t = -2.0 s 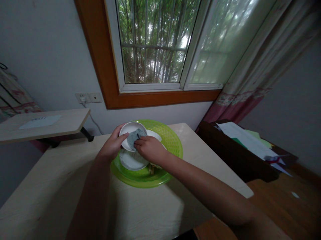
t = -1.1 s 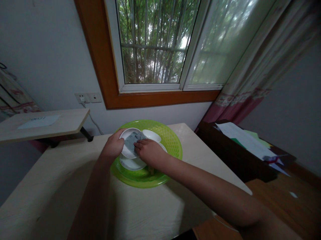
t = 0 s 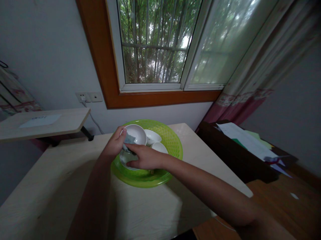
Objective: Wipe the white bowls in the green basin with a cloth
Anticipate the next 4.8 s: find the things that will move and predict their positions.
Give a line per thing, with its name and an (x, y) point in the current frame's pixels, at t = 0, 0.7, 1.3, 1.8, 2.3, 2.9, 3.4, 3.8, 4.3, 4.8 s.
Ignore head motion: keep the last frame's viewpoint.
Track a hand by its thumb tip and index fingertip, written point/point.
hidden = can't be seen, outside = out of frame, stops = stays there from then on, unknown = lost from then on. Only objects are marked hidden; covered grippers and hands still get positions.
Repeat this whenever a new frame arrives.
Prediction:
grey-blue cloth: (129, 141) (135, 141) (129, 142) (130, 146) (130, 146) (130, 143) (140, 133) (138, 147) (130, 150) (131, 147)
right hand: (127, 165)/(122, 149) (127, 166)/(135, 143) (127, 167)/(125, 147) (136, 156)/(130, 154) (131, 162)/(124, 156) (133, 150)/(127, 147) (136, 141)/(134, 132) (137, 148)/(143, 147) (126, 161)/(122, 145) (127, 167)/(123, 146)

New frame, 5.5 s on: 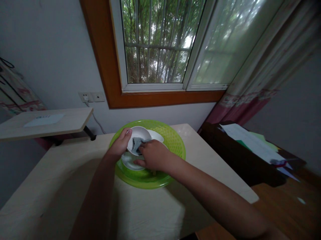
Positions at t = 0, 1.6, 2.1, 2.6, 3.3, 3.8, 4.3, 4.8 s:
grey-blue cloth: (137, 145) (131, 151) (141, 145) (157, 135) (147, 135) (150, 136) (153, 133) (153, 132)
right hand: (135, 162)/(141, 153) (128, 165)/(128, 156) (145, 155)/(142, 152) (162, 129)/(164, 138) (156, 127)/(149, 130) (148, 139)/(145, 140) (149, 133)/(146, 133) (151, 135)/(146, 132)

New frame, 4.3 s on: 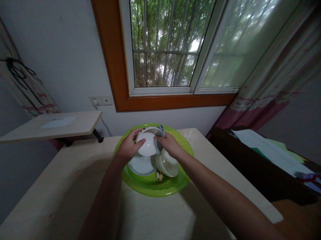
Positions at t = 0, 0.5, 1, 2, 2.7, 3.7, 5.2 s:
left hand: (144, 139)/(142, 130) (136, 146)/(140, 138) (140, 140)/(143, 133) (136, 145)/(143, 135) (140, 142)/(142, 136) (139, 143)/(144, 134) (141, 144)/(145, 137)
right hand: (156, 137)/(153, 138) (157, 140)/(153, 136) (158, 138)/(154, 136) (157, 143)/(152, 138) (160, 140)/(157, 139) (162, 145)/(156, 139) (164, 144)/(159, 136)

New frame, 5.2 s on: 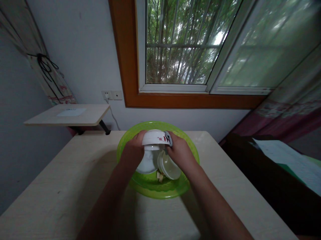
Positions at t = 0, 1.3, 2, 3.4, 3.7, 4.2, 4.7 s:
white bowl with red pattern: (155, 139) (158, 140) (154, 141) (155, 139) (148, 135) (145, 135) (144, 135)
grey-blue cloth: (169, 139) (172, 137) (167, 139) (166, 138) (166, 137) (160, 140) (160, 141)
left hand: (142, 142)/(148, 134) (144, 143)/(148, 136) (141, 145)/(146, 141) (142, 145)/(147, 137) (138, 143)/(140, 130) (137, 140)/(139, 131) (136, 139)/(139, 132)
right hand: (168, 145)/(163, 135) (171, 142)/(164, 134) (166, 145)/(162, 136) (169, 144)/(161, 130) (162, 143)/(162, 128) (164, 144)/(155, 135) (165, 144)/(154, 136)

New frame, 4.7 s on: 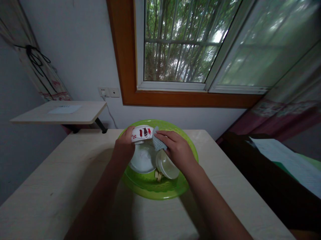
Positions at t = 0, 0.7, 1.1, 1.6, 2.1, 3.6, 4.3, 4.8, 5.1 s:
grey-blue cloth: (159, 140) (160, 141) (166, 144) (166, 143) (165, 141) stops
right hand: (164, 143)/(153, 135) (164, 145)/(156, 136) (161, 136)/(163, 141) (161, 142)/(158, 138) (161, 141)/(157, 137) (163, 143)/(157, 138) (165, 143)/(158, 137) (162, 144)/(156, 137) (163, 144)/(158, 139)

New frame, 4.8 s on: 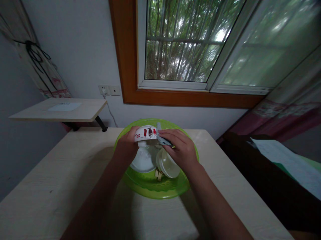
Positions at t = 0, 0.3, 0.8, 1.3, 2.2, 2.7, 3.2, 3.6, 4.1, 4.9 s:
white bowl with red pattern: (147, 135) (147, 135) (147, 135) (148, 135) (150, 137) (150, 138) (152, 138) stops
left hand: (137, 139)/(141, 130) (138, 140)/(142, 130) (138, 142)/(143, 130) (139, 141)/(143, 130) (142, 140)/(147, 131) (142, 140)/(147, 132) (142, 140)/(148, 133) (143, 141)/(148, 132) (142, 141)/(147, 133) (139, 142)/(145, 132)

